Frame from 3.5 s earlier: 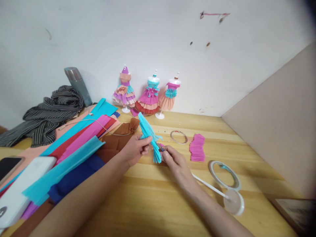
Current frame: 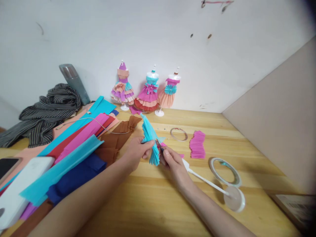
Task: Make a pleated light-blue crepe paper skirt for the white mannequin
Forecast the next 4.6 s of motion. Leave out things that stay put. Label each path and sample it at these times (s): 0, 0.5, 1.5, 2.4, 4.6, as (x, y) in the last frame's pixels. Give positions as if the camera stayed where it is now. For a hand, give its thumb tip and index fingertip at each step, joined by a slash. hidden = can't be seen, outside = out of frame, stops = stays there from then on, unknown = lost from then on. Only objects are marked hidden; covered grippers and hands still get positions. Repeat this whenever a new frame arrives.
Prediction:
right hand: (163, 149)/(164, 160) (160, 151)/(158, 157) (160, 151)/(162, 159) (163, 149)/(164, 160) (160, 152)/(157, 158)

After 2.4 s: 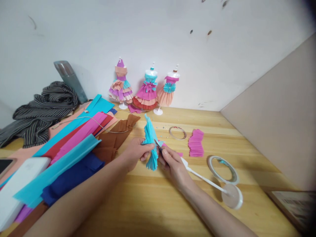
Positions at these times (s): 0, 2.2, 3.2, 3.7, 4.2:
right hand: (162, 148)/(163, 159) (159, 151)/(155, 157) unknown

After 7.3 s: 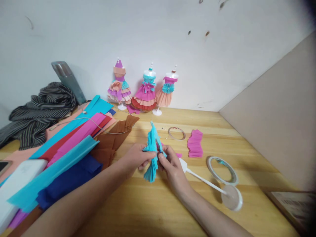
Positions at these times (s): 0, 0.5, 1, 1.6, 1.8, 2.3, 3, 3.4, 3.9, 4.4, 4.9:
small blue-handled snips: (159, 150) (159, 150) (159, 150) (159, 149) (159, 150) (160, 150) (161, 150) (162, 149) (164, 153) stops

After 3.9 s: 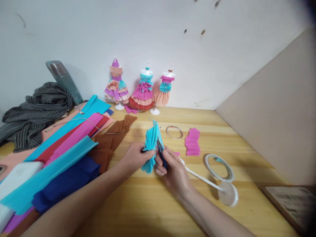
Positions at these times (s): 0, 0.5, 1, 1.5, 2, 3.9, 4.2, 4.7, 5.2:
pleated light-blue crepe paper: (151, 145) (151, 146) (150, 145) (150, 144) (150, 142) hidden (154, 146) (154, 147) (156, 150)
small blue-handled snips: (161, 153) (162, 153) (162, 152) (164, 152) (166, 155) (168, 155) (167, 156) (165, 151) (164, 152)
right hand: (162, 149)/(160, 156) (161, 150)/(161, 157) (161, 150)/(163, 157) (165, 149)/(160, 154) (168, 152)/(160, 157) (169, 152)/(164, 159) (169, 153)/(166, 160) (169, 155)/(167, 156) (165, 155)/(166, 158)

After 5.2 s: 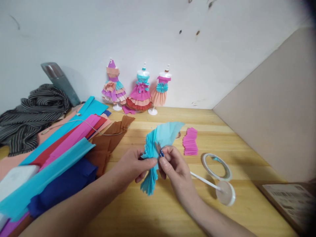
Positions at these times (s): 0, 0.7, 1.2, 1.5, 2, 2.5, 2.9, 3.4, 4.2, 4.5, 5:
pleated light-blue crepe paper: (152, 151) (153, 148) (148, 138) (148, 147) (149, 153) (148, 154) (148, 153) (149, 155) stops
small blue-handled snips: (161, 153) (167, 155) (184, 159) (194, 153) (185, 152) (182, 155) (179, 157) (177, 159) (174, 159) (171, 159) (170, 161)
left hand: (160, 161)/(151, 168) (160, 158)/(148, 165) (138, 150)/(128, 157) (132, 155)/(124, 162) (133, 159)/(126, 165) (134, 158)/(125, 165) (134, 158)/(126, 165) (134, 158)/(126, 167) (134, 158)/(128, 166) stops
right hand: (161, 156)/(163, 158) (168, 153)/(165, 158) (179, 163)/(180, 163) (194, 159)/(196, 160) (184, 157)/(190, 159) (180, 159)/(186, 162) (177, 161)/(184, 163) (176, 164)/(186, 164) (174, 164)/(180, 165) (170, 164)/(177, 164) (168, 166)/(178, 165)

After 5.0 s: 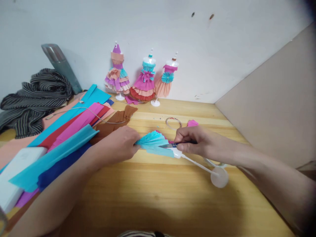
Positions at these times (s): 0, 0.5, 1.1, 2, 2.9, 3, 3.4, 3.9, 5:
small blue-handled snips: (174, 145) (172, 145) (166, 147) (167, 146) (163, 149) (163, 148) (159, 150) (158, 151) (153, 152)
right hand: (172, 149)/(181, 149) (174, 148)/(180, 148) (168, 148)/(173, 148) (166, 149)/(173, 149) (162, 151)/(171, 151) (162, 151)/(171, 150) (157, 153)/(167, 153) (156, 153)/(163, 154) (153, 154)/(158, 156)

